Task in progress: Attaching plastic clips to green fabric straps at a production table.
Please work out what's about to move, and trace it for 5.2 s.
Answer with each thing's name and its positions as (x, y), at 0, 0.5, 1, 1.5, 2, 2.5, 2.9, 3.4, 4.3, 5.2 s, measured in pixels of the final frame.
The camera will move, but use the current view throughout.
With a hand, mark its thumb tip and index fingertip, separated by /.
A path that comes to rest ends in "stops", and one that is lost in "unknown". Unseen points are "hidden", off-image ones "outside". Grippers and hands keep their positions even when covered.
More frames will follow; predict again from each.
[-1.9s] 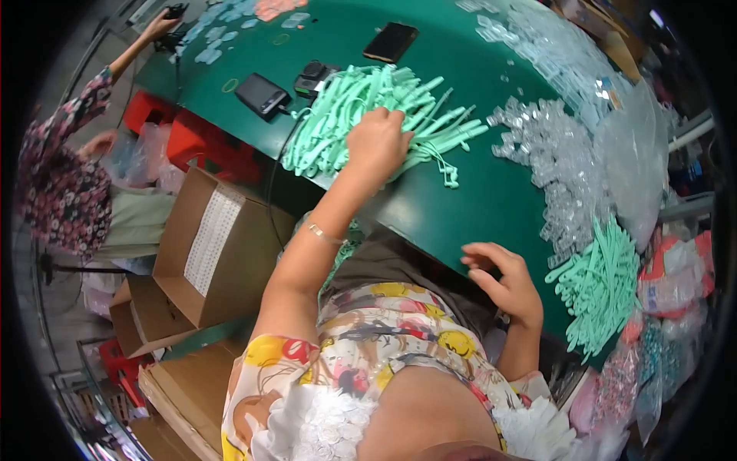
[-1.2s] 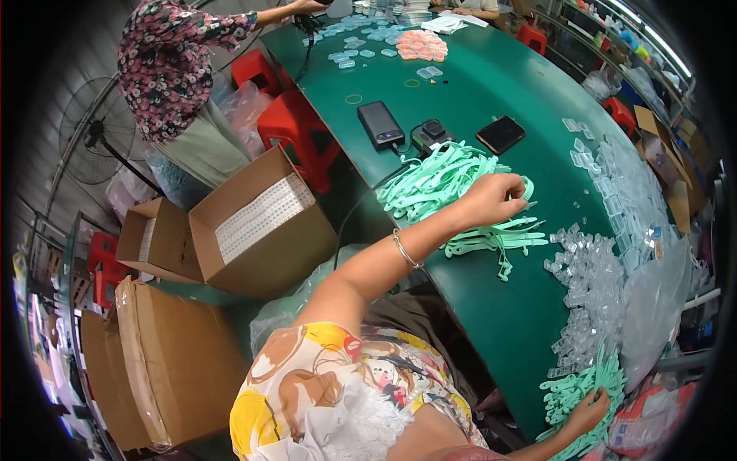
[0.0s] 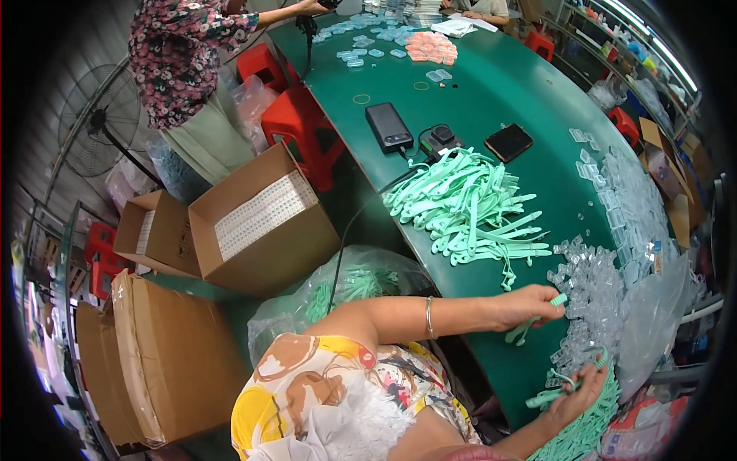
mint green strap: (534, 318) (559, 299) (546, 315) (547, 353) (547, 350) (532, 352) (525, 349) (525, 345) (512, 328) (505, 322)
mint green strap: (570, 386) (568, 287) (567, 303) (560, 352) (563, 343) (561, 339) (563, 342) (546, 351) (515, 344) (513, 344)
clear plastic clip: hidden hidden hidden hidden hidden (549, 295) (547, 327) (544, 323) (508, 312) (499, 318)
left hand: (563, 312)/(560, 314) (560, 316)/(560, 320) (536, 330)/(529, 334) (562, 300)/(568, 287) (548, 299)/(552, 294) (552, 290)/(555, 285) (550, 322)/(545, 325) (545, 311)/(539, 322) (504, 295)/(498, 312) (497, 314)/(495, 315)
right hand: (596, 368)/(602, 356) (562, 329)/(569, 313) (564, 298)/(553, 284) (597, 337)/(594, 315) (589, 325)/(576, 311) (573, 325)/(566, 311) (557, 325)/(560, 316) (537, 334)/(549, 319) (505, 322)/(515, 310) (513, 320)/(511, 327)

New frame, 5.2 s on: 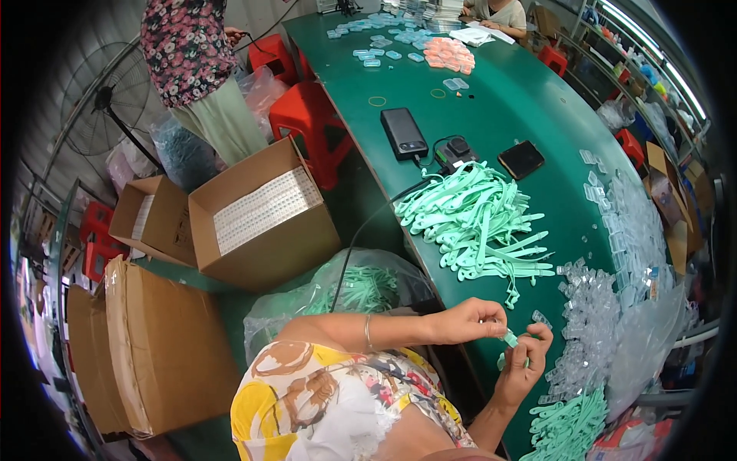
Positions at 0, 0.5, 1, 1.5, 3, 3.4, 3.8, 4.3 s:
mint green strap: (510, 340) (507, 333) (506, 348) (505, 333) (506, 365) (506, 364) (513, 351) (512, 343)
mint green strap: (516, 362) (516, 355) (515, 364) (513, 349) (534, 372) (535, 372) (517, 368) (518, 363)
left hand: (504, 332)/(502, 332) (507, 326)/(505, 332) (503, 341)/(496, 345) (499, 323)/(494, 325) (498, 361)/(489, 368) (499, 360)/(489, 366) (510, 344)/(496, 354) (505, 326)/(504, 332)
right hand: (519, 339)/(515, 345) (502, 340)/(511, 331) (504, 343)/(508, 340) (494, 334)/(504, 322) (512, 356)/(507, 372) (518, 362)/(511, 377) (506, 349)/(516, 345) (507, 344)/(517, 336)

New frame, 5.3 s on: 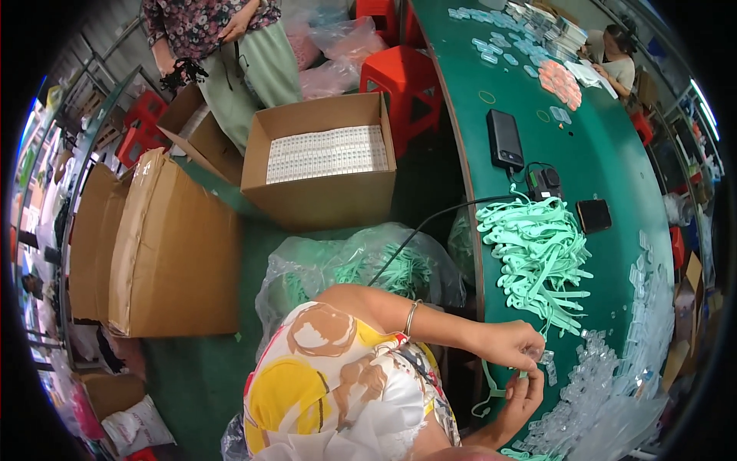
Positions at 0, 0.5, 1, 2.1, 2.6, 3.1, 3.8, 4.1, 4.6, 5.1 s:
mint green strap: (492, 384) (495, 385) (509, 370) (496, 378) (485, 377) (486, 375) (483, 385) (478, 380) (469, 372) (461, 371)
mint green strap: (504, 392) (511, 392) (507, 352) (488, 367) (489, 368) (491, 367) (491, 378) (494, 380) (498, 385) (495, 390)
clear plastic clip: (537, 356) (539, 367) (520, 355) (514, 369) (511, 364) hidden hidden hidden hidden hidden
left hand: (533, 372)/(528, 364) (544, 362)/(522, 374) (532, 344)/(513, 360) (516, 366)/(511, 366) (521, 359)/(520, 364) (519, 361)/(510, 360) (499, 388)/(497, 375) (493, 392)/(485, 384) (507, 390)/(497, 388) (510, 385)/(492, 393)
right hand: (522, 375)/(524, 369) (534, 377)/(533, 374) (536, 365)/(531, 357) (527, 380)/(523, 380) (504, 373)/(518, 364) (509, 370)/(520, 363) (507, 382)/(496, 392) (502, 385)/(489, 396) (497, 388)/(510, 388) (501, 389)/(512, 385)

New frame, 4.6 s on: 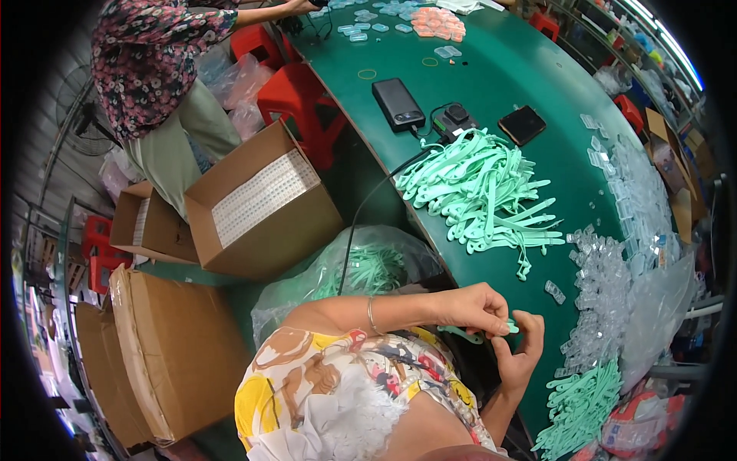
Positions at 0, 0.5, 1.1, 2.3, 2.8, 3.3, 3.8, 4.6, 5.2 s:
mint green strap: (461, 333) (456, 334) (452, 335) (444, 313) stops
mint green strap: (510, 327) (512, 332) (494, 386) (470, 373) stops
clear plastic clip: hidden hidden (480, 364) (455, 337) (455, 337) (455, 337) (455, 337) hidden hidden
mint green strap: hidden hidden hidden hidden (518, 149) (573, 188) (523, 275) (528, 311) (529, 329)
mint green strap: hidden hidden hidden hidden hidden hidden hidden (543, 322) (529, 335)
left hand: (507, 333)/(498, 335) (508, 327)/(496, 341) (431, 321)/(441, 316) (490, 220)/(493, 207) (518, 121)/(519, 118) (552, 176)/(560, 163) (499, 272)/(508, 268) (510, 335)/(514, 339) (493, 358)/(498, 361)
right hand: (499, 334)/(512, 328) (503, 334)/(514, 325) (495, 389)/(504, 381) (475, 392)/(490, 378) (492, 391)/(505, 374) (545, 389)/(551, 385) (595, 382)/(598, 385) (550, 323)/(550, 314) (547, 315)/(545, 300)

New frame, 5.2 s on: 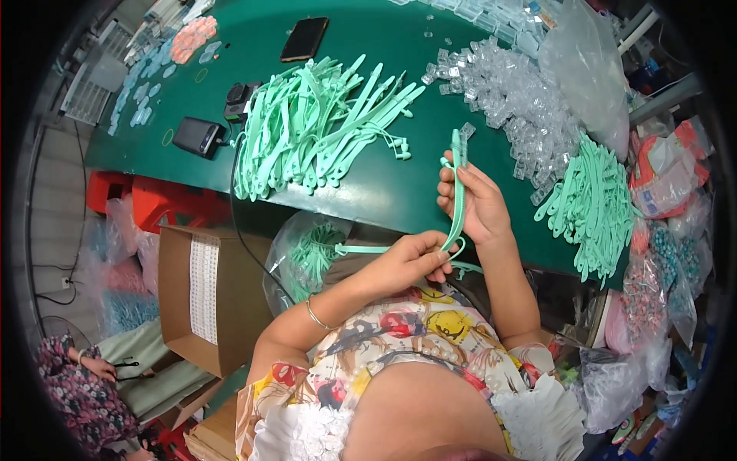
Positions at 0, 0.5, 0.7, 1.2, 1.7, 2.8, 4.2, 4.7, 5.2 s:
clear plastic clip: (465, 133) (466, 153) (466, 162) (465, 185) (440, 202) (393, 211) (375, 240) (393, 248) (385, 242)
mint green strap: (457, 196) (502, 237) (500, 231) (487, 220) (459, 180) (406, 217) (386, 236) (408, 245) (404, 249)
mint green strap: (462, 202) (514, 211) (509, 206) (499, 184) (468, 163) (423, 189) (413, 246) (433, 253) (441, 248)
left hand: (446, 253)/(457, 249) (481, 148)/(470, 131) (472, 138)/(467, 129) (471, 190)/(460, 179) (435, 206)/(444, 214) (372, 205)/(384, 224) (372, 237)/(373, 242) (389, 245)/(389, 247) (386, 247)/(385, 248)
right hand: (462, 168)/(449, 157) (529, 180)/(514, 174) (519, 178)/(507, 169) (497, 172)/(487, 164) (454, 185)/(445, 174) (409, 208)/(402, 210) (380, 248)/(383, 226) (398, 259)/(399, 236) (396, 265)/(394, 239)

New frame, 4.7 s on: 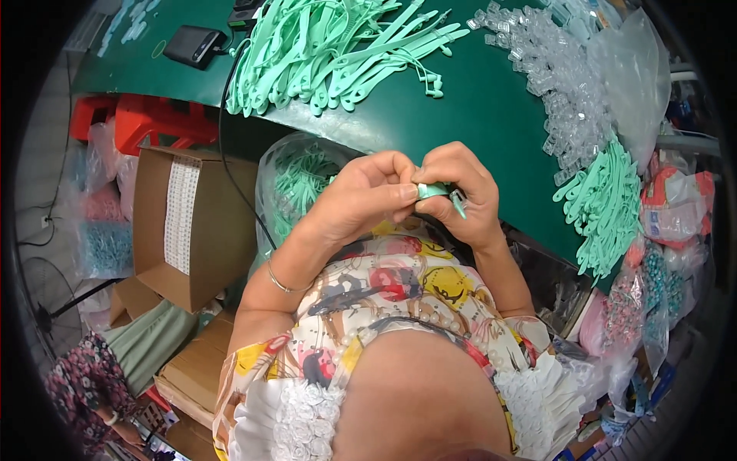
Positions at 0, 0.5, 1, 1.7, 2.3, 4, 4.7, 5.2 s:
clear plastic clip: (415, 190) (405, 180) (396, 171) (420, 208) hidden (426, 159) (434, 161) hidden
mint green strap: (432, 190) (426, 194) (412, 169) (431, 206) (442, 189) (426, 197) (441, 234) (394, 224)
mint green strap: (458, 205) (470, 202) (453, 175) (479, 196) (460, 205) (440, 162) (441, 164) (435, 168)
left hand: (411, 185)/(408, 188) (407, 187)/(403, 188) (411, 181)/(402, 161) (415, 200)/(420, 213) (427, 185)/(421, 198) (413, 152)/(418, 175) (425, 167)/(426, 168) (420, 172)/(427, 162)
right hand: (416, 204)/(422, 177) (413, 210)/(416, 179) (430, 173)/(430, 178) (445, 203)/(442, 222) (426, 200)/(435, 182) (449, 159)/(437, 166) (441, 165)/(447, 160) (439, 164)/(439, 161)

